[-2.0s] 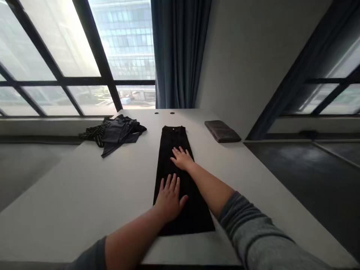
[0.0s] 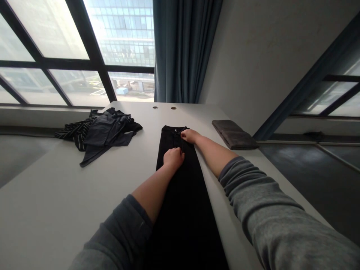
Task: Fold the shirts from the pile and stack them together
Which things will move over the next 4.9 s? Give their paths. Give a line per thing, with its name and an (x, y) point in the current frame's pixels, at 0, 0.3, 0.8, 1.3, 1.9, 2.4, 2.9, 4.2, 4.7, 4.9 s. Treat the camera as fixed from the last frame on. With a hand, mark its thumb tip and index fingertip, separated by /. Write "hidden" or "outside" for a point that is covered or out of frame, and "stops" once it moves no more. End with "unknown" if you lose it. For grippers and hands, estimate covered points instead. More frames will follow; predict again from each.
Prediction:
left hand: (183, 153)/(180, 155) (180, 152)/(179, 153) (179, 159)/(176, 150) (175, 157)/(176, 150) (170, 152)/(168, 145) (171, 190)/(170, 174) outside/(182, 244) outside outside outside
right hand: (182, 138)/(181, 139) (181, 138)/(181, 138) (183, 142)/(181, 138) (179, 147)/(179, 139) (178, 147)/(179, 142) (181, 200)/(182, 178) outside/(181, 233) outside outside outside

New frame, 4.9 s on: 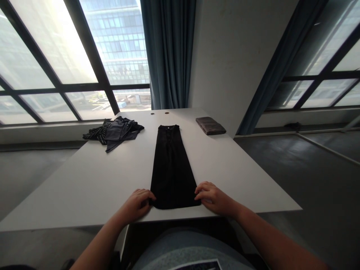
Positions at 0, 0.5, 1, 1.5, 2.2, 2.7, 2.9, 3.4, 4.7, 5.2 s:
black shirt: (172, 167) (172, 166) (172, 167) (172, 168) (172, 162) (172, 159) stops
left hand: (150, 203)/(155, 201) (148, 204)/(154, 204) (146, 205)/(154, 205) (149, 208)/(156, 205) (151, 189)/(153, 187) (155, 166)/(154, 167) (156, 166)/(156, 166) (154, 166)/(154, 164) (153, 184)/(155, 184) (155, 183)/(156, 185)
right hand: (203, 199)/(196, 201) (201, 201)/(195, 202) (200, 202)/(194, 202) (201, 202)/(195, 202) (201, 181)/(195, 180) (193, 163)/(189, 163) (191, 162)/(188, 162) (190, 163)/(190, 162) (198, 178)/(194, 179) (200, 180)/(195, 181)

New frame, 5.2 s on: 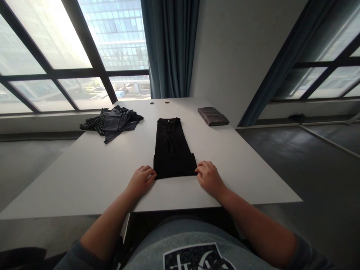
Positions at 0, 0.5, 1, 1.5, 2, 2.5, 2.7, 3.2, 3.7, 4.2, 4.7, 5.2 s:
left hand: (155, 174)/(156, 177) (176, 167)/(176, 156) (166, 168)/(164, 157) (162, 165)/(163, 157) (155, 150)/(156, 146) (157, 134)/(157, 133) (159, 129)/(158, 127) (162, 124)/(161, 122) (161, 120)/(157, 114) (163, 119)/(162, 118) (161, 118)/(160, 119) (158, 125)/(158, 125)
right hand: (201, 172)/(196, 172) (180, 166)/(182, 155) (183, 166)/(189, 154) (184, 166)/(187, 154) (191, 149)/(191, 143) (186, 133)/(186, 130) (182, 128)/(182, 127) (178, 123)/(177, 120) (177, 118)/(176, 115) (176, 118)/(177, 113) (178, 117)/(178, 115) (180, 124)/(180, 122)

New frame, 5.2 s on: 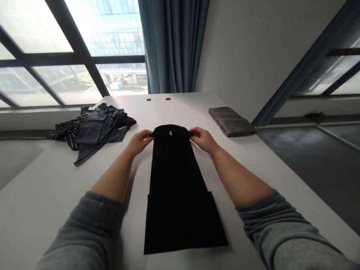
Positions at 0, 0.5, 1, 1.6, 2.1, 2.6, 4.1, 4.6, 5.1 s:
black shirt: (179, 187) (180, 194) stops
left hand: (155, 138)/(154, 136) (151, 153)/(154, 153) (151, 158)/(157, 155) (154, 161)/(160, 154) (189, 161)/(193, 153) (191, 150)/(194, 148) (144, 157)/(147, 153) (153, 152)/(158, 151) (152, 149)/(157, 144)
right hand: (188, 137)/(187, 134) (195, 151)/(187, 151) (198, 154)/(189, 154) (199, 153)/(192, 150) (199, 154)/(190, 150) (194, 151)/(192, 149) (170, 156)/(165, 154) (160, 161)/(152, 158) (160, 163)/(152, 166)

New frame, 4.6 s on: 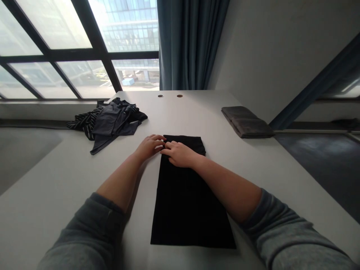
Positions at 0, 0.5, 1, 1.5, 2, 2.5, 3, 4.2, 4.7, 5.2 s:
black shirt: (188, 191) (189, 191) (187, 191) (187, 191) (187, 189) (187, 191) (187, 188) (189, 213) (188, 219) (187, 221)
left hand: (162, 147)/(167, 147) (161, 145)/(167, 140) (162, 142)/(165, 138) (173, 154)/(164, 138) (171, 157)/(166, 135) (171, 159)/(159, 134) (169, 158)/(160, 131) (157, 192)/(168, 196) (157, 200)/(163, 202) (166, 215)/(173, 213)
right hand: (169, 157)/(161, 153) (169, 159)/(161, 160) (173, 152)/(165, 151) (195, 154)/(203, 146) (195, 154)/(198, 147) (196, 157)/(200, 139) (197, 158)/(211, 131) (212, 200)/(202, 198) (222, 215)/(210, 212) (220, 220)/(204, 216)

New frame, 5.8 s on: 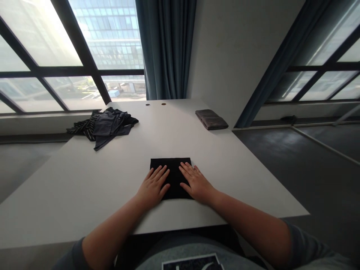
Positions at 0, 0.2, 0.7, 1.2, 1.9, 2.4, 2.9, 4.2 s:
black shirt: (172, 178) (172, 178) (172, 178) (172, 178) (173, 180) (173, 181) (176, 178) (200, 107)
left hand: (168, 185)/(170, 170) (166, 185)/(166, 170) (152, 171)/(152, 164) (155, 172)/(155, 164) (156, 173)/(157, 164) (156, 171)/(153, 163) (158, 175)/(156, 164) (156, 178)/(159, 173)
right hand: (180, 184)/(177, 167) (183, 181)/(185, 163) (186, 173)/(191, 163) (186, 173)/(186, 162) (191, 175)/(192, 154) (187, 179)/(184, 159) (189, 175)/(186, 157) (205, 103)/(206, 94)

